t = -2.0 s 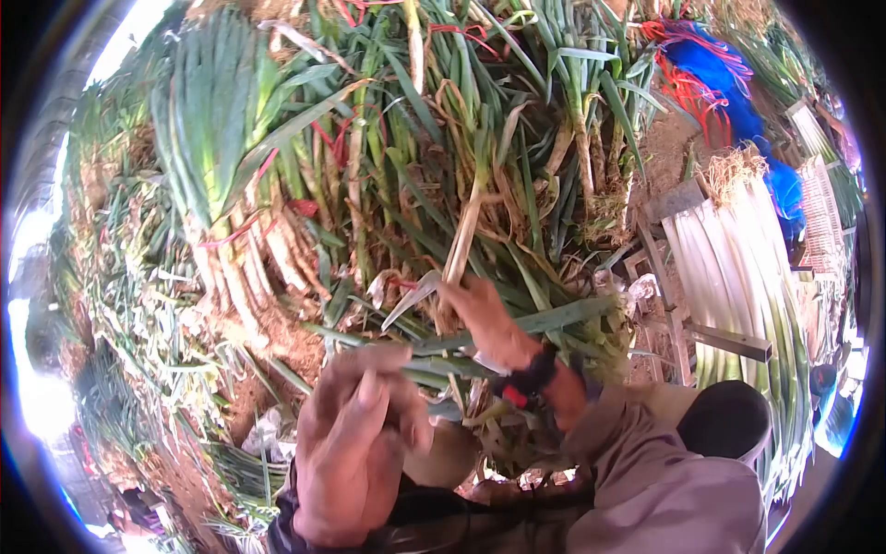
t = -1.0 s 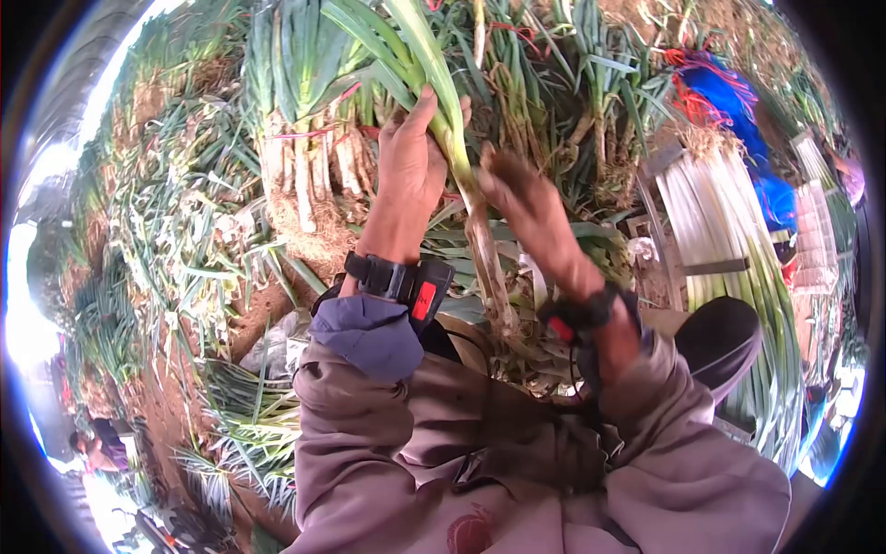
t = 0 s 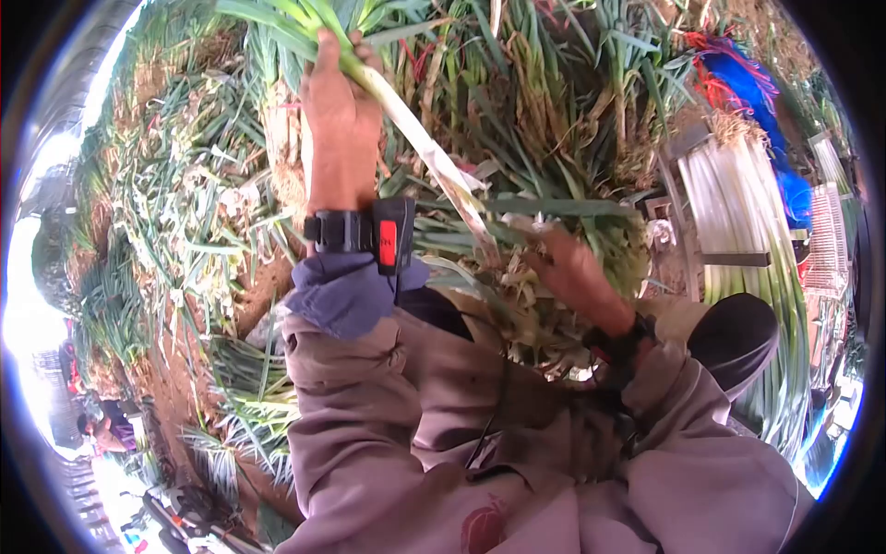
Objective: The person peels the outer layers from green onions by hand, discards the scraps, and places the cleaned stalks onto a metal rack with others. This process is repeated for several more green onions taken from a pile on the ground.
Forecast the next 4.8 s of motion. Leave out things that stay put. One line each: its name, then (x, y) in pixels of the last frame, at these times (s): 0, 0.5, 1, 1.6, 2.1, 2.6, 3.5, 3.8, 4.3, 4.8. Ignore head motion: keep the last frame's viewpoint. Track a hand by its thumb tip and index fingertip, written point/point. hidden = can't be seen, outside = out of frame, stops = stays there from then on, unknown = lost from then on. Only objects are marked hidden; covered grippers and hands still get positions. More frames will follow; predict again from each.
green onion: (390, 102) (372, 118) (446, 103) (474, 119) (397, 97) (483, 101) (470, 106) (442, 116) (357, 111) (366, 139)
left hand: (321, 35)/(333, 34) (283, 54)/(314, 41) (362, 32)/(414, 22) (445, 40)/(444, 42) (364, 28)/(352, 26) (456, 49)/(463, 31) (451, 45)/(434, 25) (393, 27)/(403, 24) (276, 54)/(278, 55) (276, 106)/(284, 107)
right hand: (525, 257)/(527, 231) (524, 314)/(506, 301) (498, 104)/(505, 79) (462, 100)/(481, 89) (550, 315)/(553, 300) (502, 135)/(500, 125) (499, 161)/(506, 147) (500, 164)/(510, 152) (535, 315)/(541, 301) (520, 272)/(522, 273)

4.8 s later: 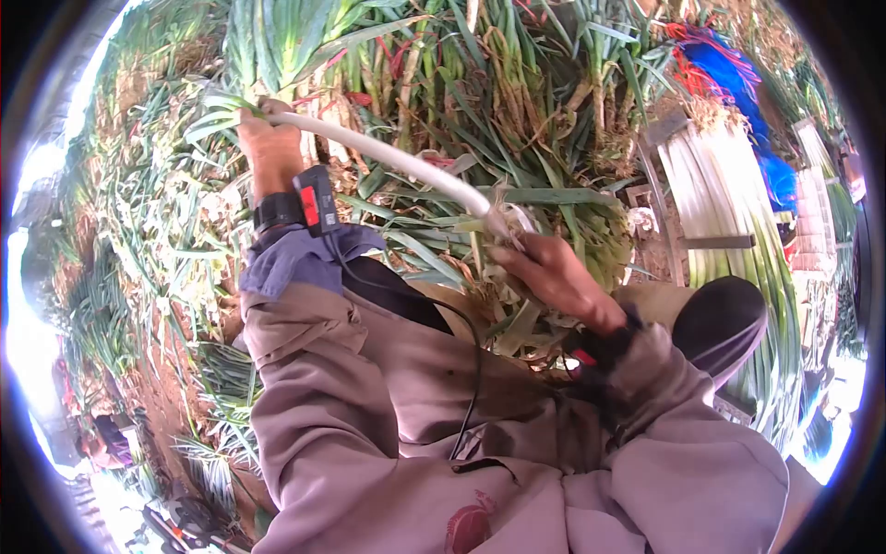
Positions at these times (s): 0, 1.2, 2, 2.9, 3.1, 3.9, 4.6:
green onion: (342, 136) (321, 134) (332, 102) hidden (811, 210) (761, 241) (753, 235)
left hand: (254, 107)/(262, 108) (224, 73)/(248, 42) (217, 107)/(248, 92) (599, 109)/(596, 118) (631, 136)/(619, 143) (737, 170)/(732, 164) (739, 170)/(737, 161)
right hand: (498, 261)/(500, 262) (654, 147)/(659, 127) (524, 256)/(519, 238) unknown

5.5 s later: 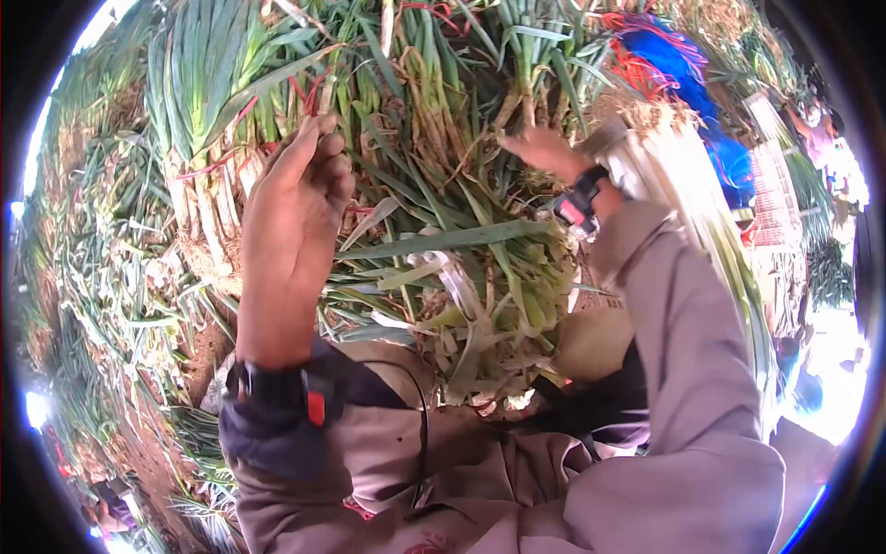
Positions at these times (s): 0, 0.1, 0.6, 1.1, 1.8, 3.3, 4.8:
green onion: hidden hidden hidden (462, 129) (434, 124) (265, 200) (263, 211)
heap of onion leaf scraps: (464, 291) (464, 291) (422, 289) (438, 303) stops
left hand: (301, 133)/(328, 124) (269, 150)/(301, 133) (260, 167)/(293, 150) (281, 149)/(320, 141) (280, 158)/(306, 143) (181, 128)/(197, 110) (188, 132)/(199, 125)
right hand: (498, 139)/(533, 157) (478, 162)/(503, 187) (373, 296)/(381, 269) (455, 170)/(467, 162) (448, 237)/(433, 198) (418, 311)/(427, 305) (486, 315)/(490, 299)

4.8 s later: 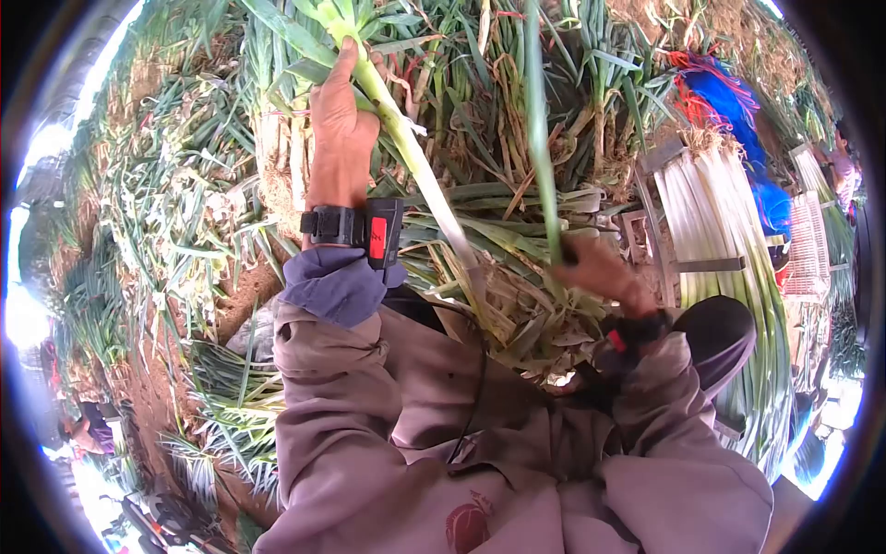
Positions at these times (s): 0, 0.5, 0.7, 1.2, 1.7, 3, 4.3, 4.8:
green onion: (397, 127) (468, 130) (463, 117) (469, 130) (424, 111) (467, 117) (373, 108) (367, 146)
broad green onion leaf: hidden hidden hidden (479, 47) (561, 150) hidden hidden hidden
left hand: (356, 43)/(359, 46) (447, 64)/(444, 47) (438, 47)/(432, 42) (443, 56)/(437, 43) (378, 36)/(368, 30) (435, 41)/(419, 30) (267, 73)/(286, 67) (287, 105)/(300, 101)
right hand: (555, 273)/(560, 261) (462, 149)/(478, 109) (461, 128)/(472, 107) (469, 112)/(470, 99) (537, 197)/(535, 191) (471, 112)/(476, 92) (481, 188)/(520, 148) (512, 264)/(521, 251)

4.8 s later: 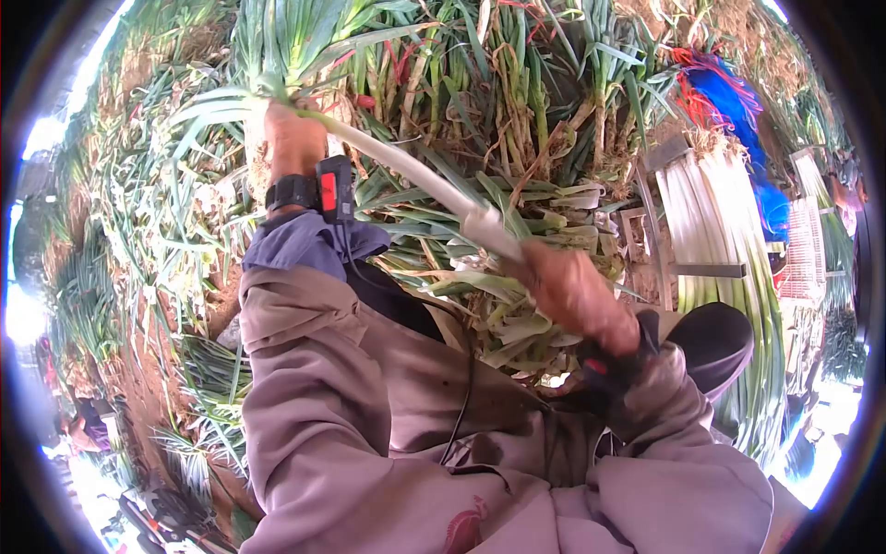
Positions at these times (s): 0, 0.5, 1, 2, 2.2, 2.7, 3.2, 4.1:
green onion: (357, 140) (358, 110) (368, 106) (361, 110) (351, 113) (342, 117) (369, 103) (350, 107)
left hand: (275, 95)/(288, 91) (250, 80)/(274, 77) (236, 63)/(269, 58) (238, 49)/(273, 21) (220, 63)/(260, 59) (230, 94)/(259, 89) (276, 52)/(284, 50) (253, 58)/(261, 62)
right hand: (511, 270)/(520, 257) (662, 247)/(654, 231) (511, 200)/(517, 183) (532, 222)/(526, 236) (538, 249)/(548, 231) (548, 231)/(524, 260) (647, 281)/(641, 244) (576, 263)/(578, 255)

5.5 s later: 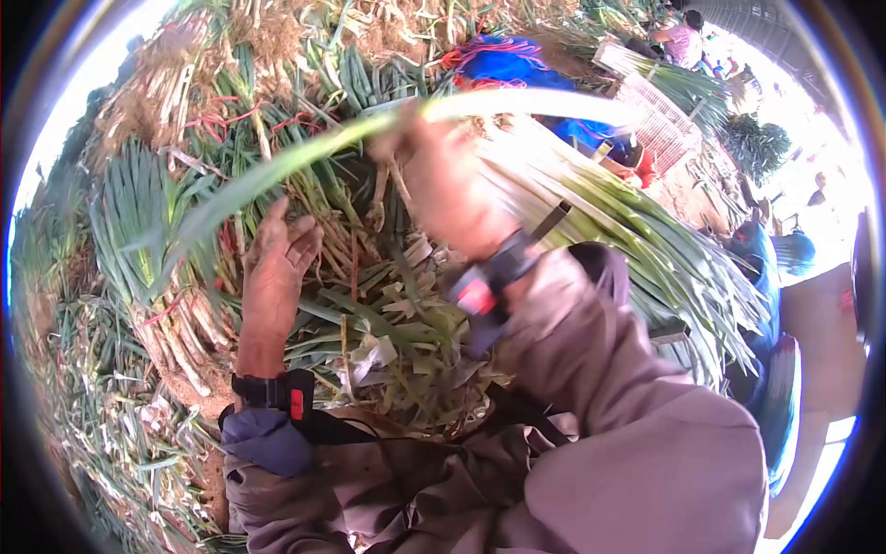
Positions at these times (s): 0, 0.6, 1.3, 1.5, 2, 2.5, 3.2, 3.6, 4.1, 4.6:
green onion: (408, 116) (601, 181) (575, 179) (561, 172) hidden hidden hidden hidden hidden hidden
heap of onion leaf scraps: (381, 339) (381, 339) (381, 339) (381, 339) (381, 339) (381, 339) (381, 339) (327, 356) (289, 338) (289, 338)
left hand: (277, 224)/(290, 207) (461, 195)/(450, 197) (523, 157)/(523, 148) (521, 155)/(515, 144) (179, 164)/(192, 157) (132, 504)/(129, 489) (174, 289)/(186, 284) (167, 321)/(181, 305) (157, 351)/(166, 334) (165, 332)/(175, 318)
right hand: (415, 103)/(400, 125) (640, 207)/(643, 197) (605, 216)/(604, 210) (612, 207)/(607, 198) (355, 219)/(343, 195) (270, 293)/(275, 299) (332, 273)/(342, 262) (313, 369)/(318, 354) (293, 295)/(299, 293) (307, 271)/(320, 274)

